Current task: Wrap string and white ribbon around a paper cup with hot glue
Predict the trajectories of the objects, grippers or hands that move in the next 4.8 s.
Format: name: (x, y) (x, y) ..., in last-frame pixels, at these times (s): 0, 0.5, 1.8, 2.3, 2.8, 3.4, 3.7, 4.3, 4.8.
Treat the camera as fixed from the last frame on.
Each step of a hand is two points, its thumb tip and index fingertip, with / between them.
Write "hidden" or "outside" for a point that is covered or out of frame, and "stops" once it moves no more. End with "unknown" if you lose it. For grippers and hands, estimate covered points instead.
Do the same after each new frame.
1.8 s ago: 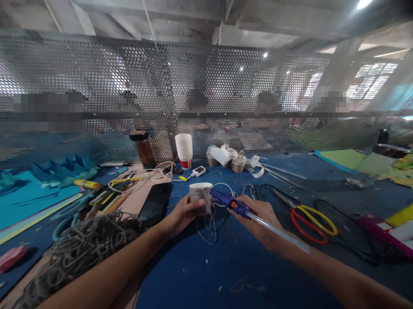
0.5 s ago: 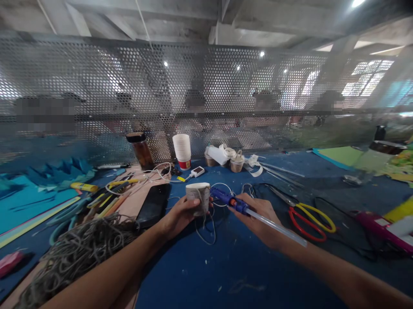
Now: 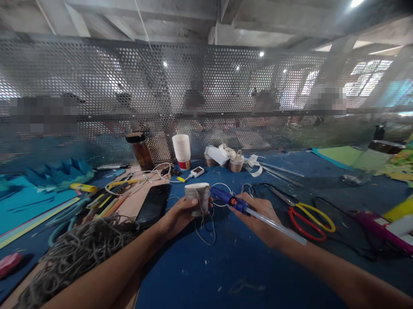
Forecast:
blue hot glue gun: (232, 201) (233, 201) (238, 192) (233, 190) stops
right hand: (234, 207)/(235, 207) (234, 206)/(236, 208) (235, 199)/(238, 195) (242, 198)/(239, 188) (235, 197)/(233, 195) (209, 203)/(211, 202) (213, 196)/(213, 196) (215, 190)/(217, 193) (216, 189)/(217, 193)

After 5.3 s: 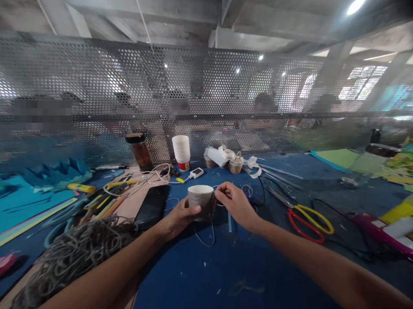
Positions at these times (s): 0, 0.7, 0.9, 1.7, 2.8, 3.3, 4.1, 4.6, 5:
blue hot glue gun: (232, 191) (232, 191) (232, 191) (232, 191) (232, 191) (232, 191) (231, 195) (230, 192) (244, 180)
left hand: (203, 207)/(211, 195) (202, 207)/(211, 196) (202, 208)/(212, 198) (203, 207)/(211, 196) (209, 205)/(213, 194) (202, 207)/(206, 195) (198, 208)/(201, 188) stops
right hand: (215, 191)/(216, 195) (215, 191)/(216, 195) (215, 190)/(216, 195) (215, 189)/(217, 193) (219, 189)/(219, 191) (211, 211)/(206, 209) (239, 199)/(234, 190) (237, 198)/(236, 192) (239, 182)/(239, 181)

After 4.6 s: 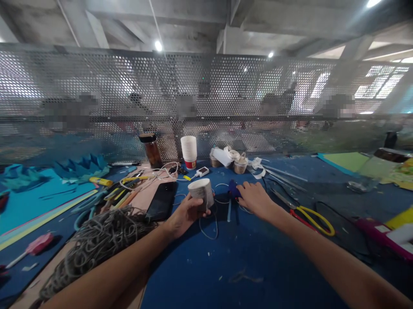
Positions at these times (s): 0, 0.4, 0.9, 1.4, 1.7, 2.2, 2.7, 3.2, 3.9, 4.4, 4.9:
blue hot glue gun: (234, 191) (247, 179) (240, 197) (239, 199) (237, 201) (237, 203) (237, 203) (237, 202) stops
right hand: (240, 197)/(240, 191) (243, 182)/(242, 181) (235, 206)/(235, 205) (235, 208)/(238, 211) (234, 210)/(240, 213) (235, 211)/(237, 213) (236, 211)/(238, 212) (237, 209)/(239, 212) stops

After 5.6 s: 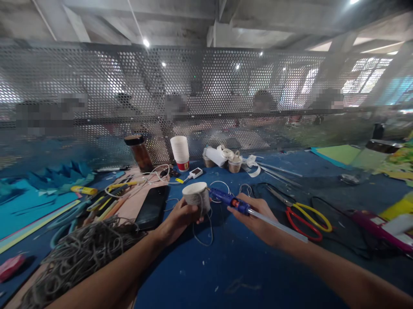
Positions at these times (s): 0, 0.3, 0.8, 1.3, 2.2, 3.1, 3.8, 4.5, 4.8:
string-wrapped paper cup: (196, 199) (196, 200) (196, 200) (196, 198) (196, 200) (199, 203) (201, 204) stops
blue hot glue gun: (232, 202) (233, 201) (233, 200) (235, 191) (232, 191) stops
left hand: (198, 207)/(205, 198) (198, 208)/(205, 192) (197, 208)/(206, 195) (198, 206)/(204, 194) (201, 207)/(200, 189) (203, 208)/(204, 192) (204, 210)/(206, 193) (203, 212)/(209, 195) (202, 212)/(209, 195)
right hand: (232, 209)/(238, 214) (231, 208)/(239, 213) (231, 208)/(238, 212) (238, 199)/(237, 187) (205, 203)/(209, 199) (214, 192)/(215, 196) (215, 190)/(218, 195) stops

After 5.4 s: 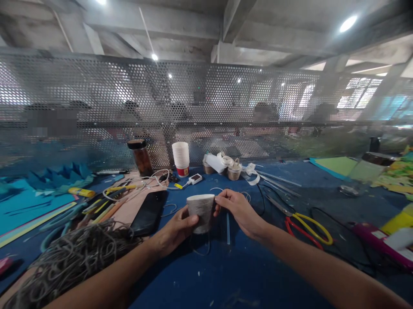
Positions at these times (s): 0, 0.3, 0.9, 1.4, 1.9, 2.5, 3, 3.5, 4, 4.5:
string-wrapped paper cup: (201, 213) (201, 213) (201, 214) (201, 208) (196, 205) (196, 203) (195, 204) stops
blue hot glue gun: (231, 197) (231, 197) (231, 197) (231, 197) (231, 197) (231, 201) (236, 192) (231, 205) (230, 207) (230, 210)
left hand: (199, 217)/(209, 204) (199, 217)/(211, 206) (197, 217)/(210, 205) (200, 212)/(209, 200) (195, 203)/(202, 196) (192, 202)/(204, 201) (192, 202)/(204, 200) (193, 204)/(205, 199) stops
right hand: (214, 196)/(218, 202) (215, 196)/(218, 202) (215, 195)/(219, 201) (219, 191)/(217, 198) (212, 212)/(206, 208) (240, 208)/(238, 202) (239, 198)/(236, 190) (229, 216)/(230, 211) (229, 217)/(229, 213) (228, 219)/(229, 216)

